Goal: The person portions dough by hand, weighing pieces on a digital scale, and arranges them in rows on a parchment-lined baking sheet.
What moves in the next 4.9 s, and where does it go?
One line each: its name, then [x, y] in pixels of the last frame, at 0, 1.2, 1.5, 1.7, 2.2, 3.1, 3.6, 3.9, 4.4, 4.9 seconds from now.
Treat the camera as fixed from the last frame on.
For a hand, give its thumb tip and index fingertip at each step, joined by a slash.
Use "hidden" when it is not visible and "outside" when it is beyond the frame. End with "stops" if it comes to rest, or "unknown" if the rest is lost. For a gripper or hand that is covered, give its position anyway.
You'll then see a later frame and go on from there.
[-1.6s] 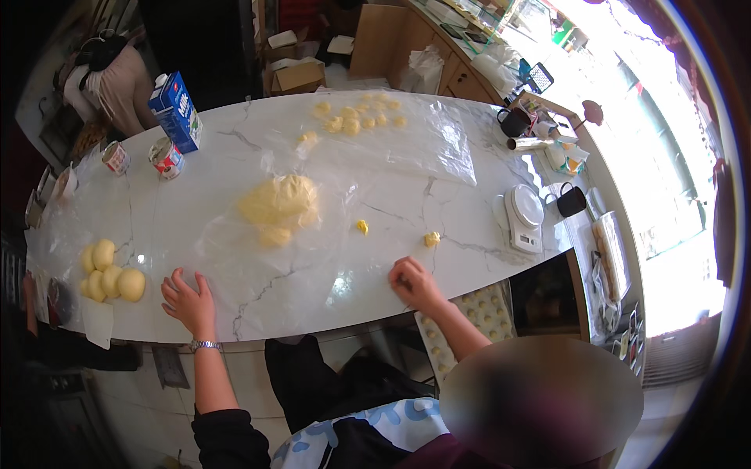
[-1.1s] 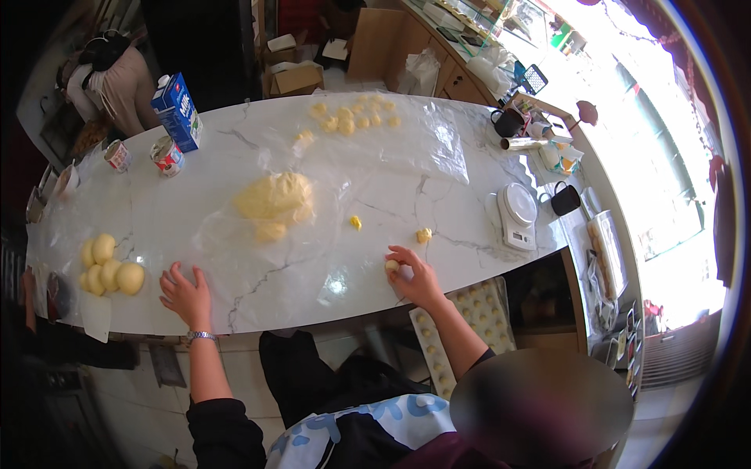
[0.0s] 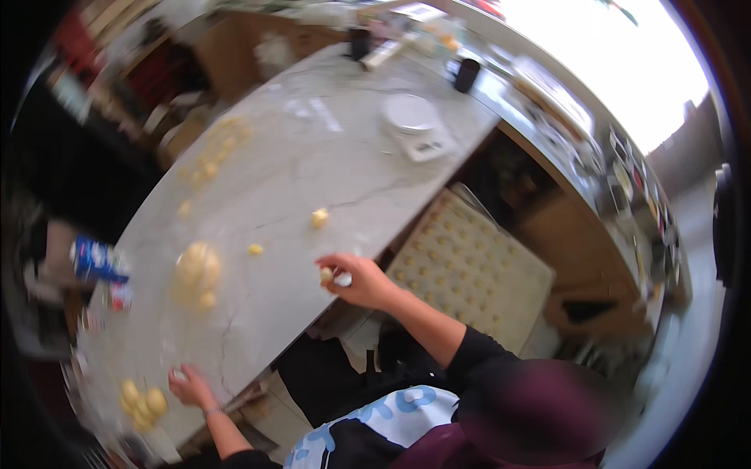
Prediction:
small yellow dough ball: [319, 217] [319, 217] [313, 258] [310, 284] hidden hidden [313, 253] [314, 251] hidden hidden
left hand: [179, 366]/[169, 370] [168, 379]/[159, 381] [185, 373]/[173, 374] [191, 375]/[179, 378] [194, 367]/[182, 370] stops
right hand: [326, 285]/[318, 263] [457, 271]/[455, 272] [311, 228]/[308, 220] [314, 289]/[310, 281] [303, 235]/[306, 235] [310, 267]/[307, 267] [326, 254]/[312, 235] [311, 245]/[299, 230] [328, 263]/[316, 256] [320, 237]/[312, 228]

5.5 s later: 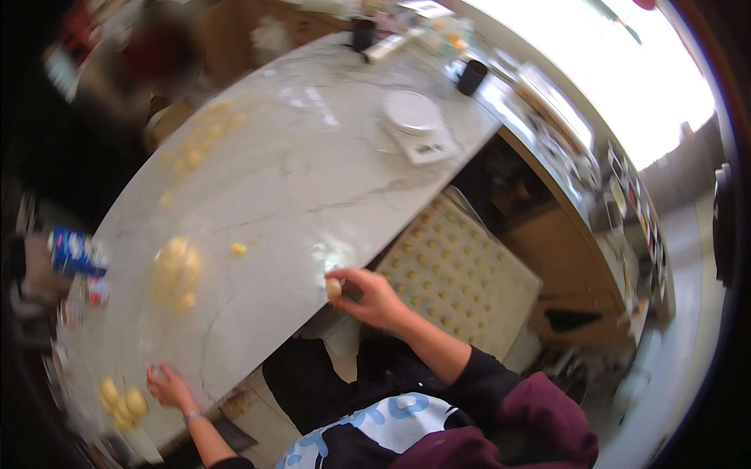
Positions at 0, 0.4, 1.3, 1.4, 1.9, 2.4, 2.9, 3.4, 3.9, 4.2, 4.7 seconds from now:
small yellow dough ball: [333, 287] [483, 313] hidden hidden hidden hidden hidden hidden hidden hidden hidden
left hand: [158, 367]/[148, 370] [147, 362]/[134, 363] [159, 375]/[150, 378] [166, 376]/[157, 378] [179, 379]/[167, 381] [177, 370]/[165, 371] [172, 365]/[161, 366] stops
right hand: [337, 299]/[328, 280] [481, 312]/[488, 309] [396, 242]/[398, 243] [319, 245]/[313, 235] [232, 133]/[233, 115] [283, 209]/[280, 193] [283, 268]/[283, 263] [268, 284]/[268, 281] [310, 275]/[307, 275] [293, 278]/[287, 274] [301, 276]/[285, 267]

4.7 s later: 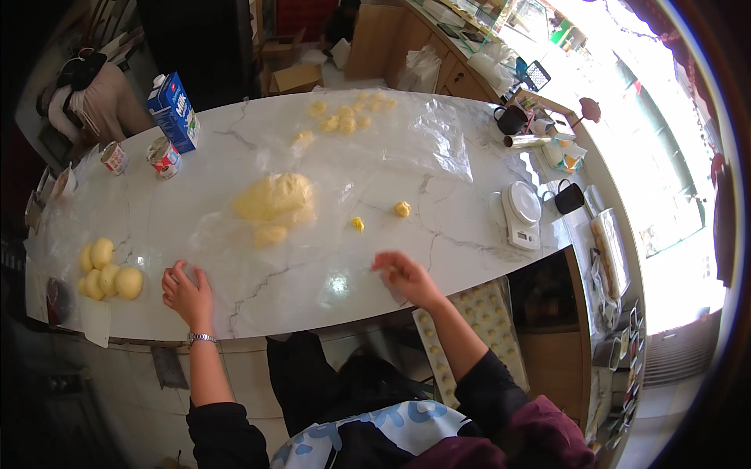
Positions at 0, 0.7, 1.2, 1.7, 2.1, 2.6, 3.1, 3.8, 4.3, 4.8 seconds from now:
small yellow dough ball: [388, 271] [421, 310] [440, 333] [506, 379] [512, 370] stops
small yellow dough ball: [402, 209] [402, 209] [402, 209] [402, 209] [402, 209] [402, 209] hidden hidden hidden [403, 264]
left hand: [193, 271]/[181, 265] [191, 271]/[179, 266] [172, 256]/[160, 247] [156, 249]/[147, 236] [152, 248]/[142, 239] [175, 266]/[164, 263] [194, 272]/[183, 270] stops
right hand: [388, 275]/[380, 260] [375, 271]/[372, 256] [416, 336]/[417, 319] [495, 379]/[497, 382] [494, 382]/[502, 375] [400, 235]/[401, 223] [392, 239]/[394, 236] [412, 238]/[414, 237] [387, 259]/[387, 253] [403, 269]/[404, 250]

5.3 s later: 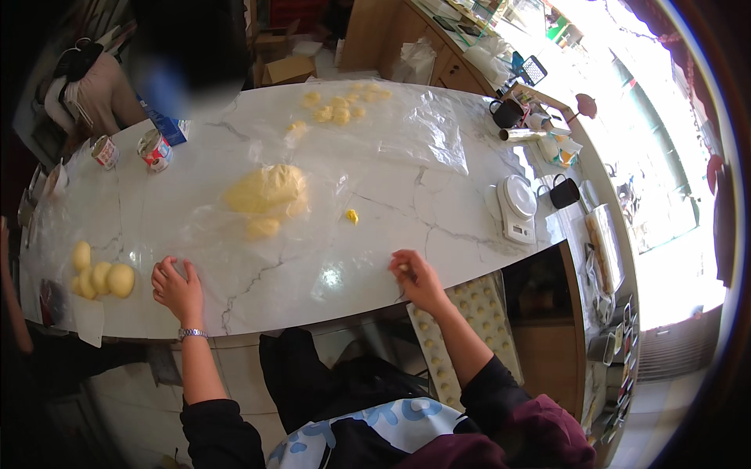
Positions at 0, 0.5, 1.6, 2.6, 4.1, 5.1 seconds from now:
small yellow dough ball: [402, 267] hidden [501, 365] hidden hidden hidden
right hand: [392, 268]/[388, 249] [391, 251]/[394, 233] [495, 363]/[501, 365] [435, 217]/[429, 214] [407, 218]/[414, 213] [381, 263]/[385, 262]

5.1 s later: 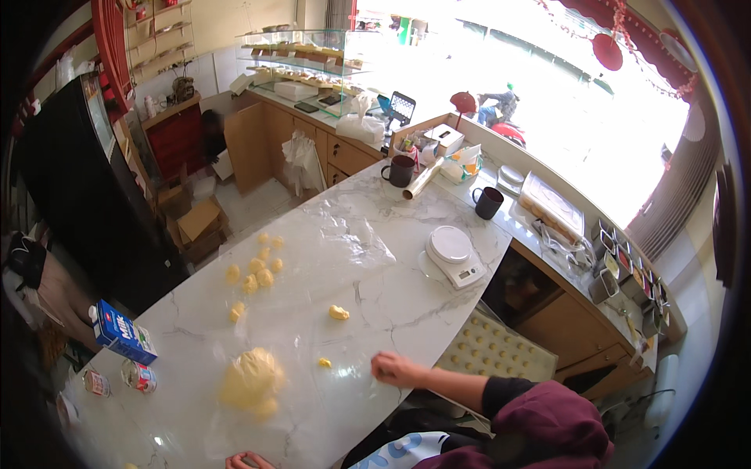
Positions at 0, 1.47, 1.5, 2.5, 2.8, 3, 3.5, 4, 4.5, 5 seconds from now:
small yellow dough ball: hidden [383, 364] [381, 363] [383, 368] [383, 370] [382, 371] [379, 374] [382, 364] [500, 425] [504, 428]
left hand: [252, 454]/[230, 456] [250, 456]/[237, 457] [250, 456]/[238, 457] [251, 454]/[241, 455] [250, 456]/[241, 458] [251, 456]/[242, 457] [249, 457]/[241, 459] [245, 454]/[237, 455] [203, 442]/[191, 441] [191, 437]/[181, 436]
right hand: [369, 375]/[371, 373] [379, 369]/[369, 359] [386, 367]/[373, 353] [376, 358]/[369, 346] [396, 367]/[406, 333] [386, 386]/[379, 357] [380, 373]/[369, 365] [381, 369]/[374, 349] [494, 424]/[492, 421] [500, 431]/[506, 425]

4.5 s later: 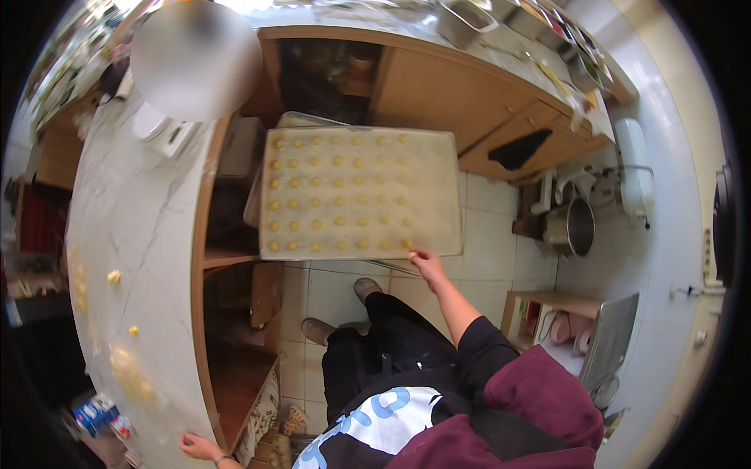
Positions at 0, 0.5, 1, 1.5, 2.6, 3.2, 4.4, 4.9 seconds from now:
small yellow dough ball: [114, 277] [114, 277] [114, 277] hidden hidden hidden hidden [158, 296]
left hand: [182, 435]/[180, 440] [176, 438]/[174, 442] [189, 433]/[188, 436] [200, 427]/[199, 431] stops
right hand: [402, 257]/[400, 252] [425, 254]/[429, 243] [335, 218]/[340, 218] [130, 267]/[124, 267] [154, 271]/[150, 269] [174, 283]/[171, 284] [175, 284]/[162, 281] [172, 286]/[153, 262]

